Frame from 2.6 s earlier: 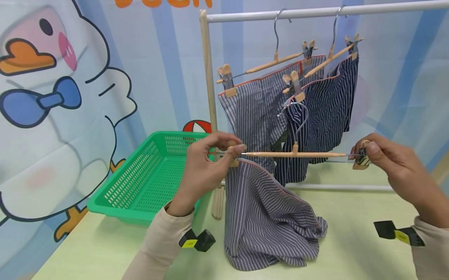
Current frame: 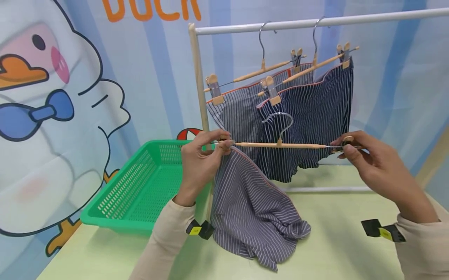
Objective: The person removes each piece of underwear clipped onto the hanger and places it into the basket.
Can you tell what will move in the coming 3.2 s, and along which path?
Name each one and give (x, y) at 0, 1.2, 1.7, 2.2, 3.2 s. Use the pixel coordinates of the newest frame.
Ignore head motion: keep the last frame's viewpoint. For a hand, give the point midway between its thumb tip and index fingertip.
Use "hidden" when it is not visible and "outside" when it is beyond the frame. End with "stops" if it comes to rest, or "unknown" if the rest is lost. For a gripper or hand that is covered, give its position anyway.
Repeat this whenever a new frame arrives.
purple-grey striped underwear: hidden (253, 204) (251, 207) (250, 209) (253, 222)

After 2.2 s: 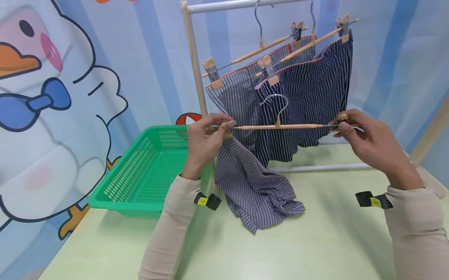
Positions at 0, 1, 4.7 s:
purple-grey striped underwear: (251, 189) (254, 201) (254, 201)
left hand: (232, 123) (233, 123) (216, 116)

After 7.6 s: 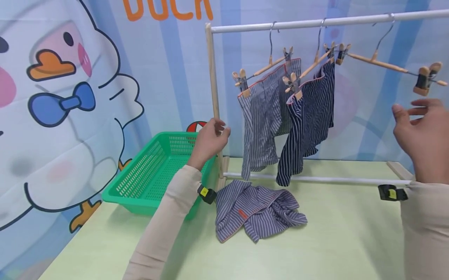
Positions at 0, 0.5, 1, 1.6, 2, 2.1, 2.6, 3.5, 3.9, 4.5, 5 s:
purple-grey striped underwear: (257, 210) (257, 210) (257, 210) (257, 210) (257, 210) (257, 210) (257, 210) (265, 211) stops
left hand: (227, 128) (232, 138) (240, 143) (244, 160) (246, 172) (247, 175) (247, 183) (254, 200) (253, 203) (247, 202) (248, 197)
right hand: (395, 106) (349, 130) (338, 136) (329, 140) (325, 142) (324, 142) (321, 143) (310, 152) (303, 158) (299, 163) (297, 165)

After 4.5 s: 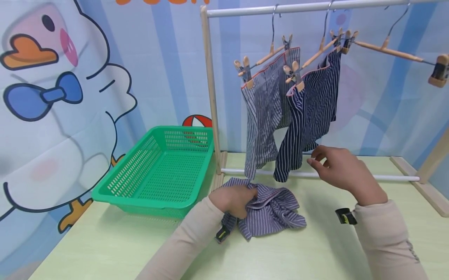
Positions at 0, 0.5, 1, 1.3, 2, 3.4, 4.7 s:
purple-grey striped underwear: (267, 210) (266, 213) (268, 211) (269, 210) (270, 212) (275, 218) (279, 217)
left hand: (247, 199) (248, 194) (246, 188) (246, 187) (252, 191) (252, 187) (255, 180)
right hand: (301, 159) (299, 162) (296, 167) (294, 170) (286, 177) (278, 185) (270, 185)

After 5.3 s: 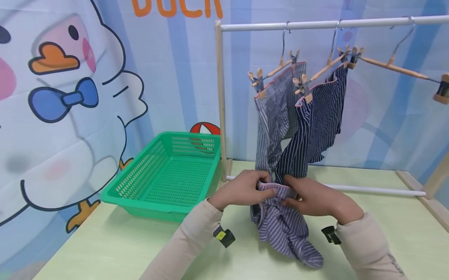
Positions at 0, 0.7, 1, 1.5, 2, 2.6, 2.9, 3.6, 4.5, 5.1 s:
purple-grey striped underwear: (283, 223) (285, 222) (287, 222) (287, 224) (287, 225) (283, 222) (281, 216) (277, 209) (275, 203) (273, 200)
left hand: (265, 188) (273, 186) (275, 187) (277, 190) (278, 194) (273, 192) (272, 189) (268, 184) (266, 179) (266, 177)
right hand: (279, 193) (280, 191) (280, 192) (273, 191) (274, 196) (271, 192) (272, 185) (271, 181) stops

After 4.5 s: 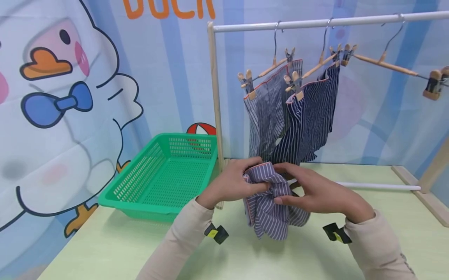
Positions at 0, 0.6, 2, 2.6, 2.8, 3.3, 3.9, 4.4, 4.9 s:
purple-grey striped underwear: (272, 201) (269, 199) (257, 190) (251, 187) (249, 186) (246, 183) (234, 178) (226, 173) (220, 169)
left hand: (262, 178) (261, 176) (251, 168) (242, 165) (240, 165) (236, 162) (227, 157) (219, 153) (211, 151)

